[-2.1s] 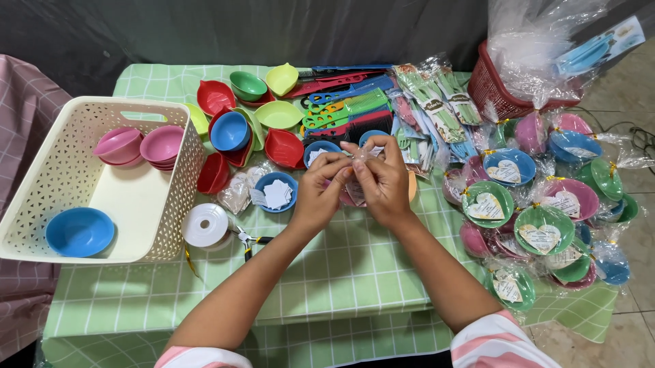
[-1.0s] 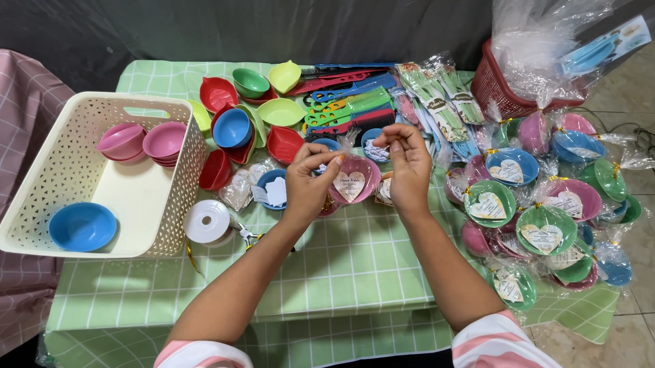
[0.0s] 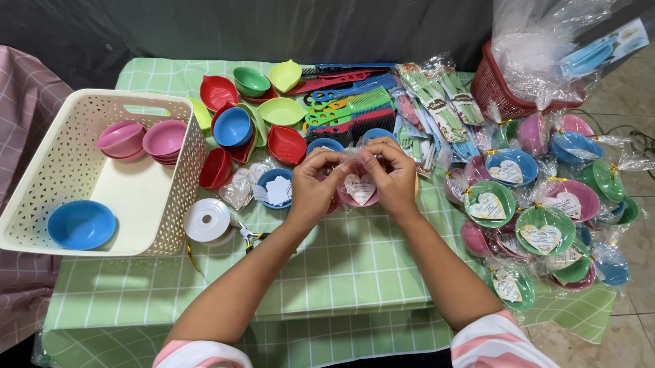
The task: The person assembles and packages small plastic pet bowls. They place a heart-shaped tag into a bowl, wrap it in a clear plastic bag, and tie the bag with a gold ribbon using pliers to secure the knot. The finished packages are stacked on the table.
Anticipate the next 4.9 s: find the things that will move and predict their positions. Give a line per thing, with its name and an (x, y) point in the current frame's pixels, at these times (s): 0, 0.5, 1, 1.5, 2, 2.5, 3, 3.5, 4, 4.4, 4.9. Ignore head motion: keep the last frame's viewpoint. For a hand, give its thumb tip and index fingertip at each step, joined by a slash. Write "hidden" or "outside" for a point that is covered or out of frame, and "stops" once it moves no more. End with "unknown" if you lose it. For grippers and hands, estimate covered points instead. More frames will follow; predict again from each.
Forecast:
pink bowl with heart tag in clear bag: (358, 186) (363, 194) (365, 197) (366, 188) stops
left hand: (348, 164)/(349, 154) (354, 171)/(350, 157) (360, 174)/(358, 164) (357, 167)/(355, 157) (356, 168)/(352, 161) (352, 163)/(348, 156) (351, 162)/(354, 153) (344, 163)/(340, 159) (348, 162)/(350, 156) (348, 161)/(349, 152) (342, 156)/(343, 156)
right hand: (362, 149)/(357, 155) (355, 154)/(359, 151) (352, 161)/(367, 144) (400, 138)/(404, 133) (355, 161)/(367, 141) (350, 160)/(350, 156) (354, 162)/(354, 151) (347, 168)/(347, 157) (352, 164)/(354, 161) stops

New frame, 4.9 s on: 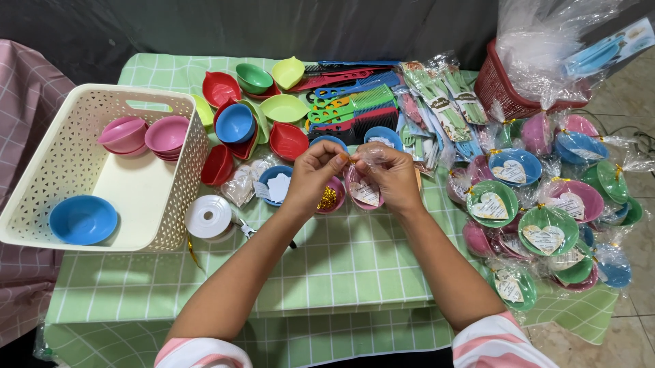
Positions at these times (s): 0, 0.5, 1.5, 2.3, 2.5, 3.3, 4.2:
right hand: (353, 162)/(352, 160) (355, 166)/(353, 160) (364, 152)/(361, 145) (361, 154)/(357, 150) (353, 157)/(352, 148) (352, 160)/(352, 155) (350, 165)/(353, 144)

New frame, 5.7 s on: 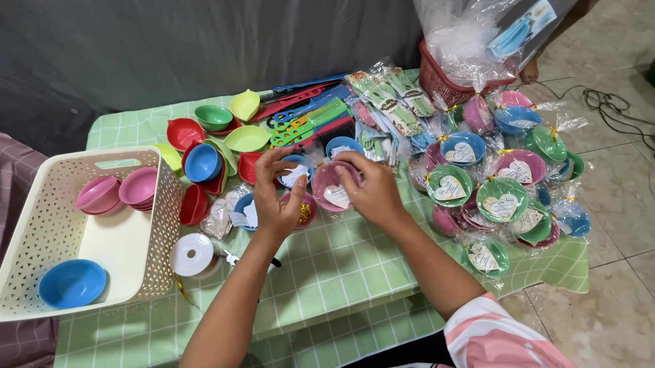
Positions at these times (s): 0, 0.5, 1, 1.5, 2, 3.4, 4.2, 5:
pink bowl with heart tag in clear bag: (335, 187) (528, 129) (508, 139) stops
empty clear plastic bag: hidden hidden hidden hidden (541, 49) (316, 199) (325, 211) (343, 196)
left hand: (302, 174)/(281, 150) (325, 194)/(317, 171) (320, 196)/(315, 174) (317, 195)/(314, 175) (307, 185)/(308, 166) (295, 172)/(280, 149) (302, 175)/(301, 184) (234, 158)/(228, 149)
right hand: (338, 169)/(332, 160) (545, 118)/(542, 112) (517, 112)/(524, 116) (506, 74)/(512, 70) (548, 8)/(553, 0) (318, 169)/(315, 142) (311, 174)/(312, 175) (341, 148)/(344, 159)

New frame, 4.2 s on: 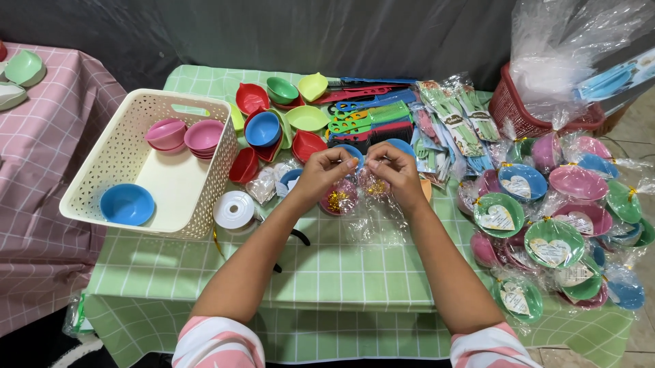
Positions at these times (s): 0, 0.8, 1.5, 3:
empty clear plastic bag: (368, 202) (387, 193) (382, 189) (392, 178)
small blue plastic bowl: (263, 129) (258, 126) (255, 106) (202, 130)
small green plastic bowl: (283, 90) (283, 90) (283, 90) (260, 54)
left hand: (357, 161)/(352, 170) (296, 128)/(294, 118) (261, 131)/(270, 115) (267, 82)/(279, 70)
right hand: (366, 163)/(365, 164) (399, 147)/(398, 159) (397, 144)/(396, 155) (410, 142)/(411, 156)

